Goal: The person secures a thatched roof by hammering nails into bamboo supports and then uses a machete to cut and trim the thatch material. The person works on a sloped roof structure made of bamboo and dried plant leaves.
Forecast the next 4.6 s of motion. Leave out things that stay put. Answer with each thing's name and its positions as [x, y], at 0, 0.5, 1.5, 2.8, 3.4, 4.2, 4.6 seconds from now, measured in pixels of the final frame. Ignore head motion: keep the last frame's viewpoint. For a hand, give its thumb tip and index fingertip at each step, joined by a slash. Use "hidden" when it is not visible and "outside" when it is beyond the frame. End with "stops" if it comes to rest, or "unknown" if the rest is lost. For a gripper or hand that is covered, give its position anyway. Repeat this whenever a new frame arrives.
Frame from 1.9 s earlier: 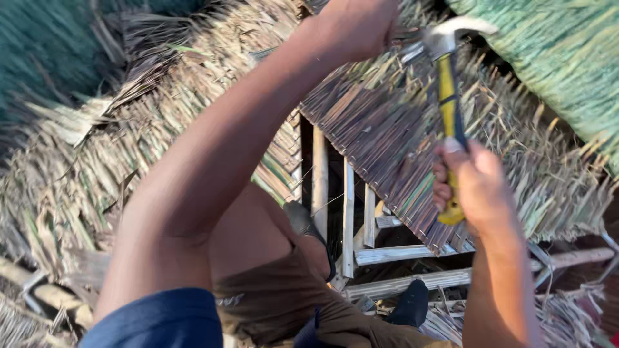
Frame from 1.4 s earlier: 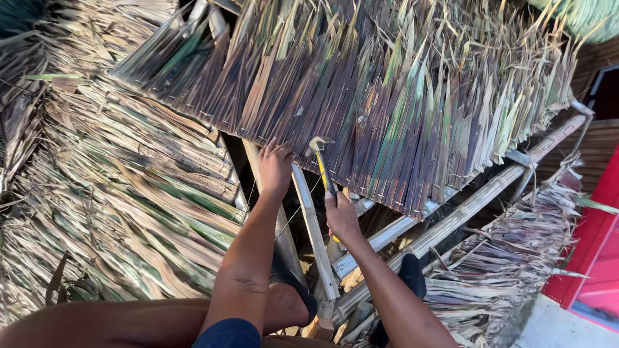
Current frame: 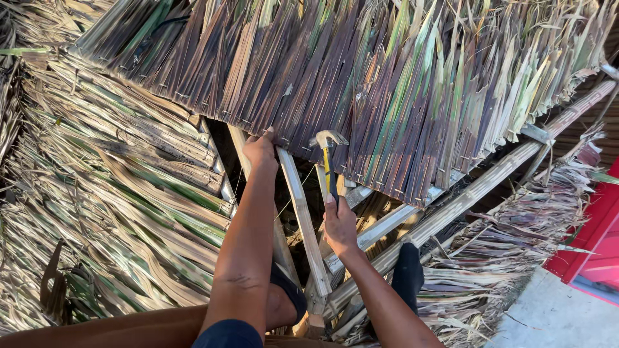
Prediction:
claw hammer with yellow and black handle: [330, 174] [327, 179] [325, 180] [317, 169] [313, 171] [310, 170] [281, 183]
long purple-brown thatch panel section: [198, 63] [202, 62] [195, 75] [195, 75] [201, 55] [210, 81] [210, 81]
left hand: [273, 128]/[266, 128] [269, 128]/[264, 127] [303, 144]/[299, 166] [306, 150]/[304, 166] [251, 111]/[244, 110] [260, 133]/[262, 134] [274, 148]/[277, 142]
right hand: [330, 198]/[329, 212] [328, 199]/[328, 214] [320, 195]/[324, 200] [319, 187]/[324, 195] [313, 187]/[318, 201] [306, 187]/[311, 198] [280, 207]/[289, 210]

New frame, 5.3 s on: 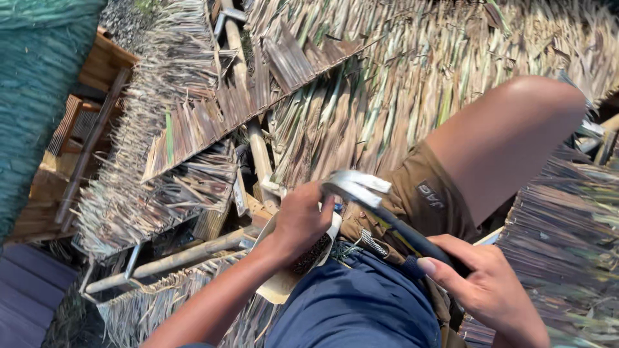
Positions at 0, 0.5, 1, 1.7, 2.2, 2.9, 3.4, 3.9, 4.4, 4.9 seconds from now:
claw hammer with yellow and black handle: [399, 230] [366, 210] [311, 131] [316, 116] [280, 86] [230, 170] [229, 190] stops
machete with blue handle: hidden [294, 200] [294, 200] [294, 200] [294, 200] [294, 200] [276, 179] [258, 182] [241, 185] [380, 57]
left hand: [333, 195]/[332, 190] [320, 179]/[321, 175] [276, 130]/[278, 126] [255, 107]/[241, 91] [240, 121]/[241, 117] [269, 164]/[268, 166] [262, 189]/[272, 185] [261, 207]/[272, 202] [242, 195]/[245, 186] [377, 81]/[380, 49]
right hand: [428, 262]/[423, 250] [382, 243]/[386, 243] [326, 170]/[334, 169] [315, 159]/[327, 151] [289, 125]/[295, 123] [258, 195]/[271, 185] [281, 178]/[282, 173] [269, 192]/[268, 186] [247, 179]/[244, 172] [373, 50]/[395, 40]

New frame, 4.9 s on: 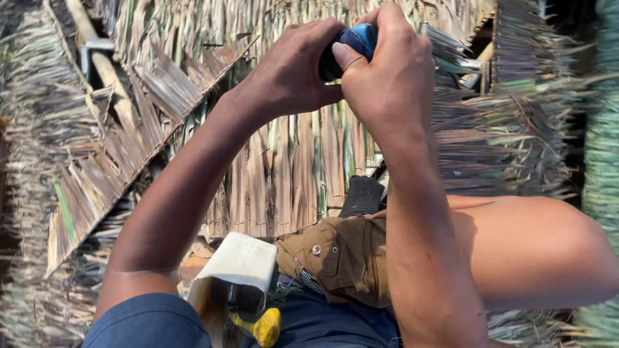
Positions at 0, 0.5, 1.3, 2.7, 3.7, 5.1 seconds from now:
machete with blue handle: [350, 48] [603, 101] [492, 202] [470, 214] [472, 218] [489, 207]
long purple-brown thatch panel section: [450, 82] [450, 82] [450, 82] [488, 53] outside hidden
small yellow-green thatch piece: hidden hidden hidden hidden [609, 139] [542, 146]
left hand: [349, 81]/[348, 41] [616, 164]/outside [502, 239]/[483, 238] [500, 156]/[497, 153] outside [503, 147]/[498, 143]
right hand: [338, 46]/[365, 30] outside [466, 251]/[475, 250] [457, 231]/[465, 239] [462, 237]/[469, 247] [489, 225]/[496, 233]

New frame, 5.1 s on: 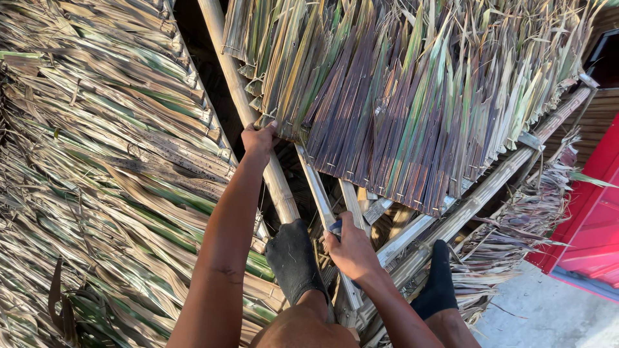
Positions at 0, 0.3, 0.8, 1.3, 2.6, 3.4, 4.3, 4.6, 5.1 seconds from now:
machete with blue handle: [319, 193] [400, 163] [319, 182] [320, 187] [330, 148] [353, 160] [330, 156] [321, 188] [324, 190]
small yellow-green thatch piece: [290, 82] [290, 89] [293, 80] [296, 78] [300, 90] [302, 94] [302, 91] stops
left hand: [273, 123]/[268, 122] [273, 126]/[263, 125] [276, 120]/[265, 119] [293, 131]/[265, 117] [274, 126]/[270, 123] [275, 130]/[269, 125] stops
right hand: [327, 232]/[341, 220] [334, 226]/[354, 218] [325, 228]/[342, 220] [325, 227]/[341, 219] [339, 223]/[354, 215] [326, 229]/[347, 217] [338, 224]/[353, 216] [322, 234]/[337, 224] [326, 234]/[340, 226]

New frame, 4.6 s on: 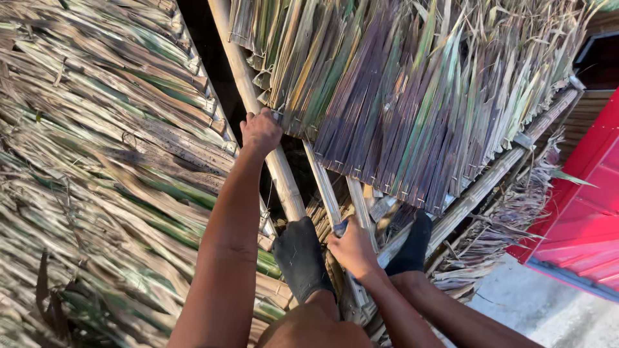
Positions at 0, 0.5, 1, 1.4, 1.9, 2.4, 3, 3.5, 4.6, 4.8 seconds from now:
machete with blue handle: [325, 189] [328, 190] [390, 131] [321, 191] [325, 190] [354, 148] [333, 190] [335, 195] [333, 191] [338, 184]
small yellow-green thatch piece: [305, 82] [306, 80] [302, 80] [299, 87] [327, 76] [308, 82] [295, 79] [238, 86] [224, 81] [228, 51]
left hand: [277, 126]/[270, 122] [278, 128]/[270, 119] [276, 122]/[273, 118] [281, 117]/[272, 118] [293, 140]/[285, 145] [282, 139]/[277, 143] [284, 149]/[279, 155] [276, 152]/[269, 159] [251, 142]/[249, 147] [257, 104]/[264, 110]
right hand: [327, 236]/[341, 226] [330, 236]/[344, 228] [356, 233]/[372, 221] [329, 235]/[341, 233] [332, 231]/[338, 228] [340, 223]/[350, 217] [339, 226]/[349, 218] [348, 238]/[358, 230] [345, 243]/[350, 239] [343, 236]/[351, 230]

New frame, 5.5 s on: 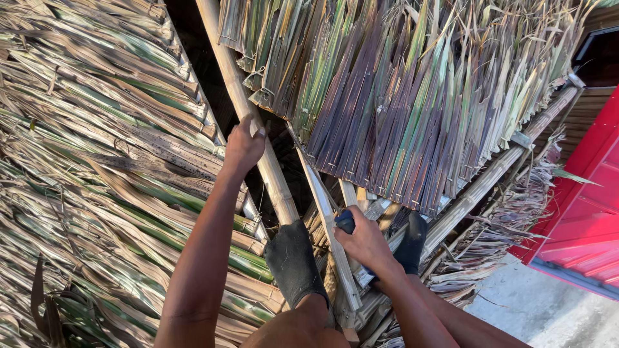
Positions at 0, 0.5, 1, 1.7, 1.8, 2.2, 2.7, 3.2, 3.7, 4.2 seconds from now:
machete with blue handle: [325, 189] [308, 169] [350, 121] [391, 116] [307, 162] [312, 158] [312, 138] [310, 167] [301, 175] [304, 171]
left hand: [261, 130]/[252, 119] [266, 98]/[252, 97] [266, 102]/[257, 100] [264, 101]/[259, 102] [267, 100]/[260, 98] [287, 100]/[262, 94] [261, 100]/[253, 99] [254, 105]/[251, 102] [257, 111]/[250, 103] [261, 111]/[254, 101]
right hand: [335, 231]/[345, 219] [313, 218]/[330, 206] [316, 204]/[331, 196] [318, 200]/[333, 192] [308, 208]/[318, 203] [313, 210]/[324, 209] [325, 212]/[339, 202] [311, 227]/[320, 230] [304, 221]/[311, 218] [311, 216]/[321, 214]

